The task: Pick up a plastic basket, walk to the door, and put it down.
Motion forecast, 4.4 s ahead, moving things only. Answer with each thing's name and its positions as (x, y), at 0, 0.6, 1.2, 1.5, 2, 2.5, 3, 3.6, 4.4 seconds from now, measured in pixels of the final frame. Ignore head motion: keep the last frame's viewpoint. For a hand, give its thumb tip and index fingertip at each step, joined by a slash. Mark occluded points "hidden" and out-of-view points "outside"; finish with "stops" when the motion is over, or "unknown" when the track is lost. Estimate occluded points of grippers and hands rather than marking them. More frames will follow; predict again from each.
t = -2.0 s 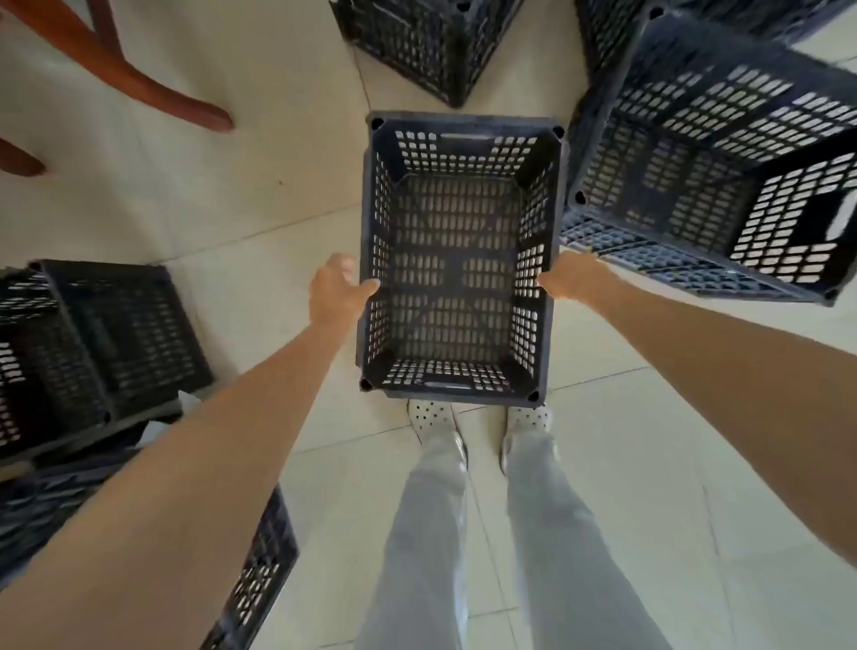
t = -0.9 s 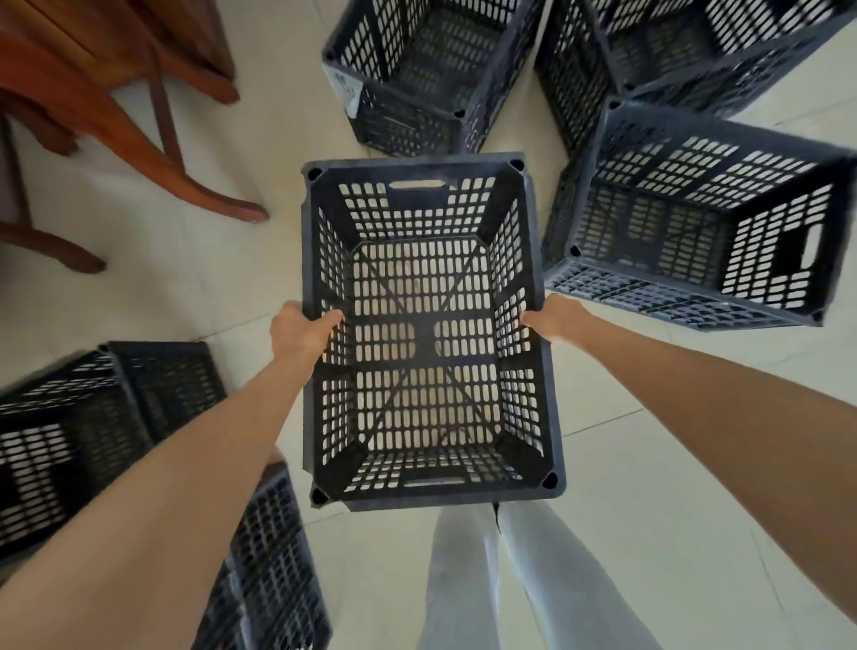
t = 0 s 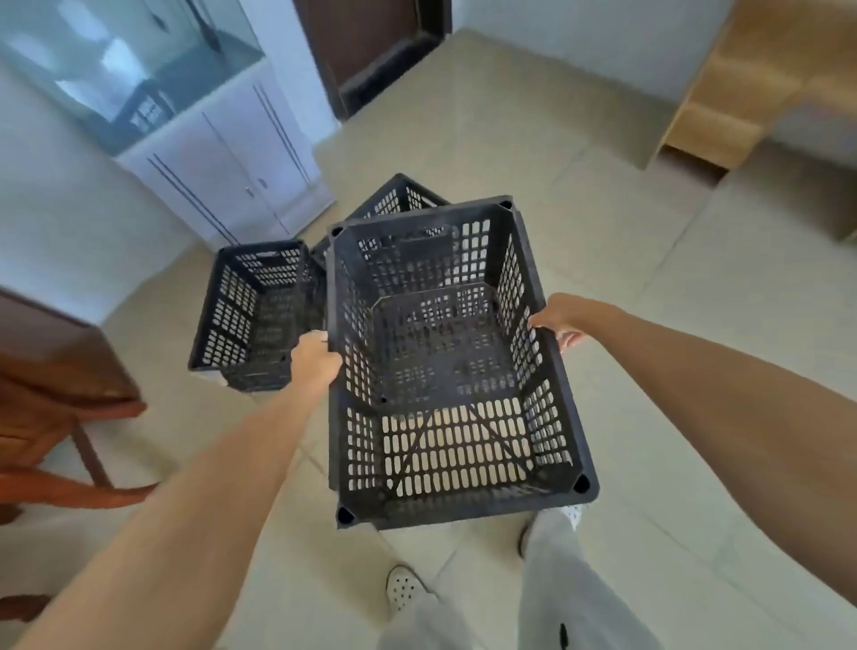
black plastic basket: (449, 369) (663, 205) (665, 49) outside outside outside outside (551, 28) outside
left hand: (334, 362)/(338, 354) (586, 161)/(569, 173) (594, 19)/(579, 35) outside outside outside (524, 7)/(518, 12) (527, 47)/(525, 47) outside
right hand: (532, 319)/(554, 331) (766, 173)/(768, 188) (748, 22)/(739, 38) outside outside outside outside (577, 11)/(576, 16) outside

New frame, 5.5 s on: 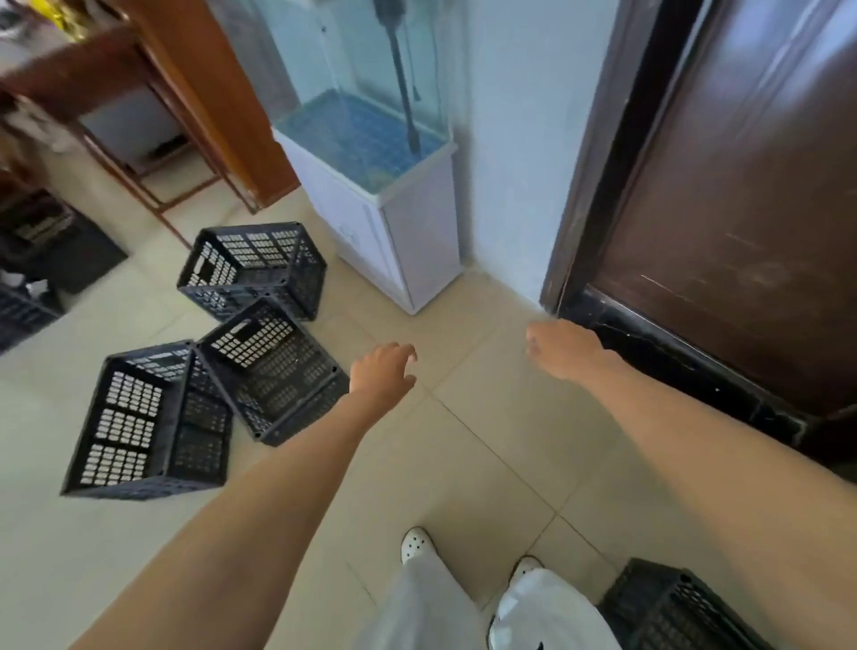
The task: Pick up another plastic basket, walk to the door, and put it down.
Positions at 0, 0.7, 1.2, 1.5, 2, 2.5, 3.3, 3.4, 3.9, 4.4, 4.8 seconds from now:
black plastic basket: (150, 422) (150, 422) (150, 422) (150, 422) (150, 422) (152, 419) (119, 425) (96, 423) outside outside outside
left hand: (413, 374)/(415, 357) outside outside outside outside (71, 419)/(68, 409) (31, 419)/(18, 427) (0, 423)/outside outside outside outside
right hand: (540, 340)/(536, 340) (83, 425)/(94, 424) (33, 380)/(44, 382) (14, 361)/(31, 364) (66, 375)/(80, 378) (140, 395)/(163, 393) (103, 382)/(129, 383) (78, 379)/(108, 376) outside outside outside

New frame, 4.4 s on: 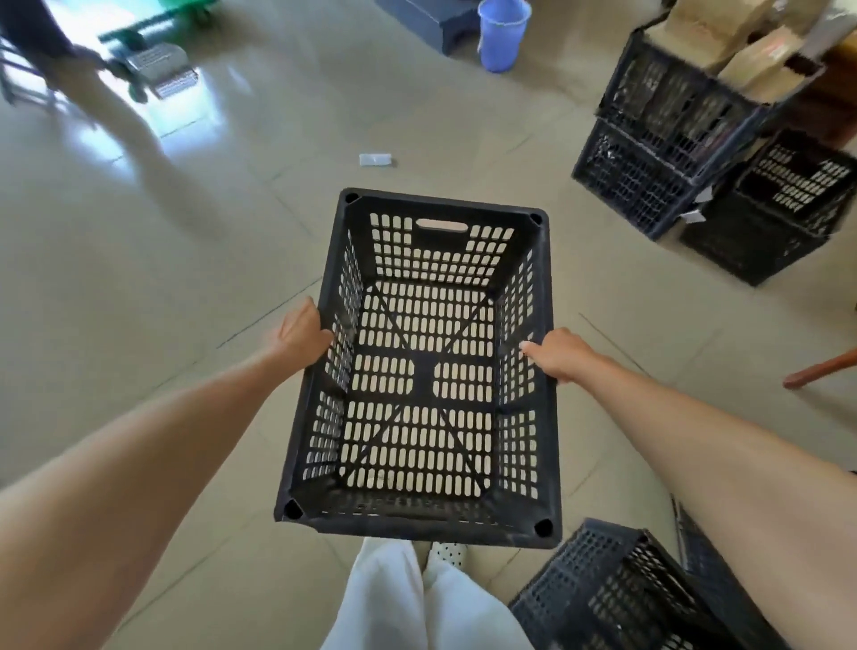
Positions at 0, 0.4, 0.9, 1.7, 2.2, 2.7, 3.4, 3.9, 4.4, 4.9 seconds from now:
black plastic basket: (424, 371) (254, 465) outside outside outside outside outside outside outside outside
left hand: (320, 332)/(315, 319) (33, 538)/(24, 535) outside outside unknown
right hand: (520, 341)/(543, 350) (306, 386)/(342, 389) outside/(114, 609) outside outside unknown

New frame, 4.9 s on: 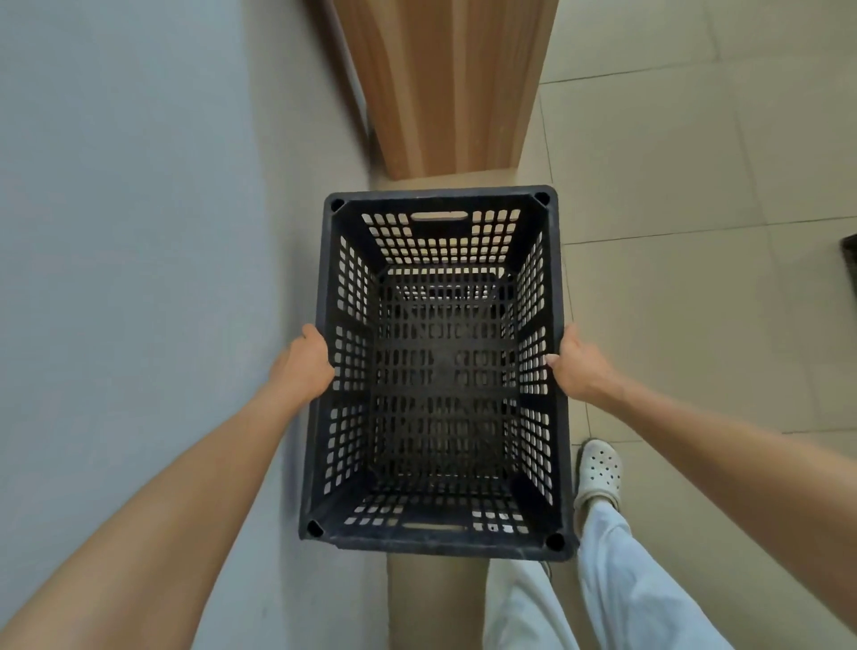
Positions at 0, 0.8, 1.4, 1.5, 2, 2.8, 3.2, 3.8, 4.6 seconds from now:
black plastic basket: (441, 373) (444, 394) (441, 381) stops
left hand: (316, 357)/(311, 346) (412, 385)/(392, 335) (575, 311)/(537, 291) (572, 314)/(535, 290) (477, 263)/(444, 221) (397, 260)/(369, 196) (371, 295)/(328, 245) (366, 339)/(327, 281) (357, 520)/(313, 488)
right hand: (548, 353)/(562, 340) (547, 355)/(564, 330) (522, 258)/(539, 203) (519, 260)/(536, 202) (513, 238)/(513, 187) (451, 253)/(422, 195) (377, 275)/(343, 224) (384, 315)/(341, 264) (383, 575)/(362, 514)

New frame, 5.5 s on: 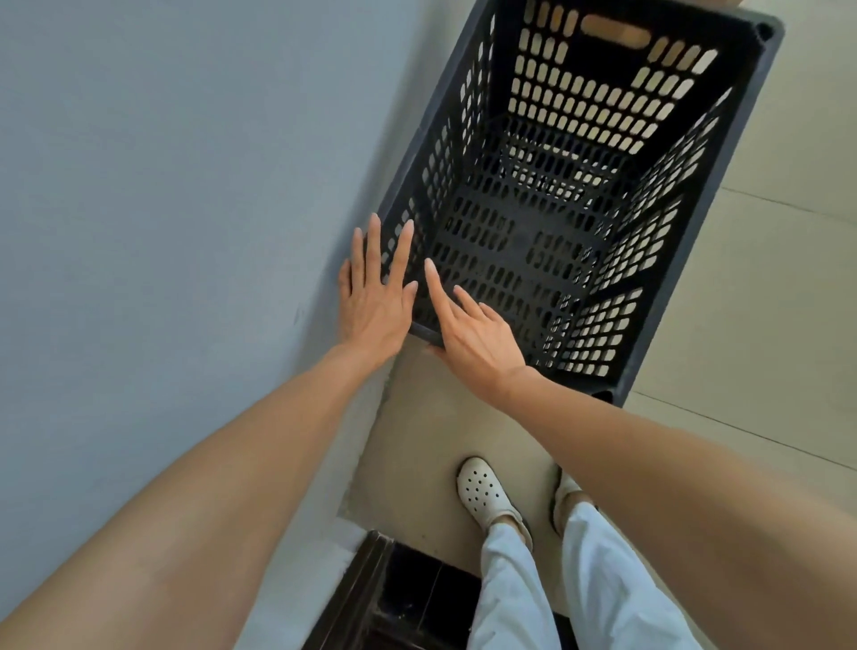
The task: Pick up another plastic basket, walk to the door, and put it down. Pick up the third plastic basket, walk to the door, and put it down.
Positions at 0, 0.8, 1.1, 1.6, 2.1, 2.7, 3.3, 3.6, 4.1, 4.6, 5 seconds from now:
left hand: (409, 282)/(400, 227) (595, 342)/(581, 294) (603, 327)/(594, 282) (630, 288)/(615, 247) outside outside outside outside outside outside outside
right hand: (426, 343)/(434, 266) (622, 316)/(621, 276) (645, 305)/(620, 263) (647, 257)/(640, 212) outside outside unknown

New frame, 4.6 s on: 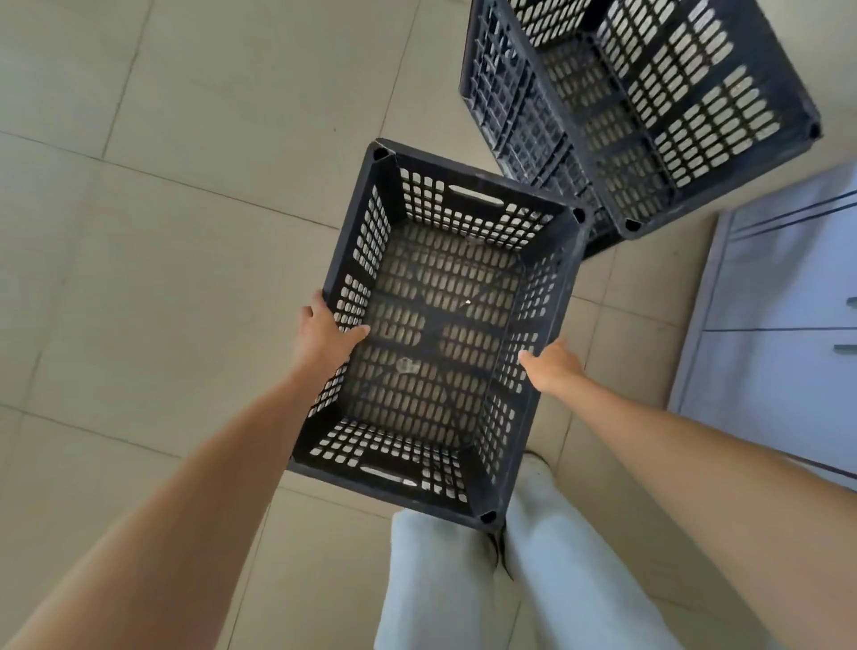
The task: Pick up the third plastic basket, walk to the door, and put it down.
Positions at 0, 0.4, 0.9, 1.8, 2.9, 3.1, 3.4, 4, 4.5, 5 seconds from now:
black plastic basket: (435, 332) (409, 344) (295, 394) outside hidden hidden hidden hidden hidden hidden
left hand: (367, 326)/(322, 294) (310, 336)/(268, 326) outside unknown
right hand: (525, 350)/(559, 344) (511, 338)/(548, 334) (441, 315)/(499, 264) unknown

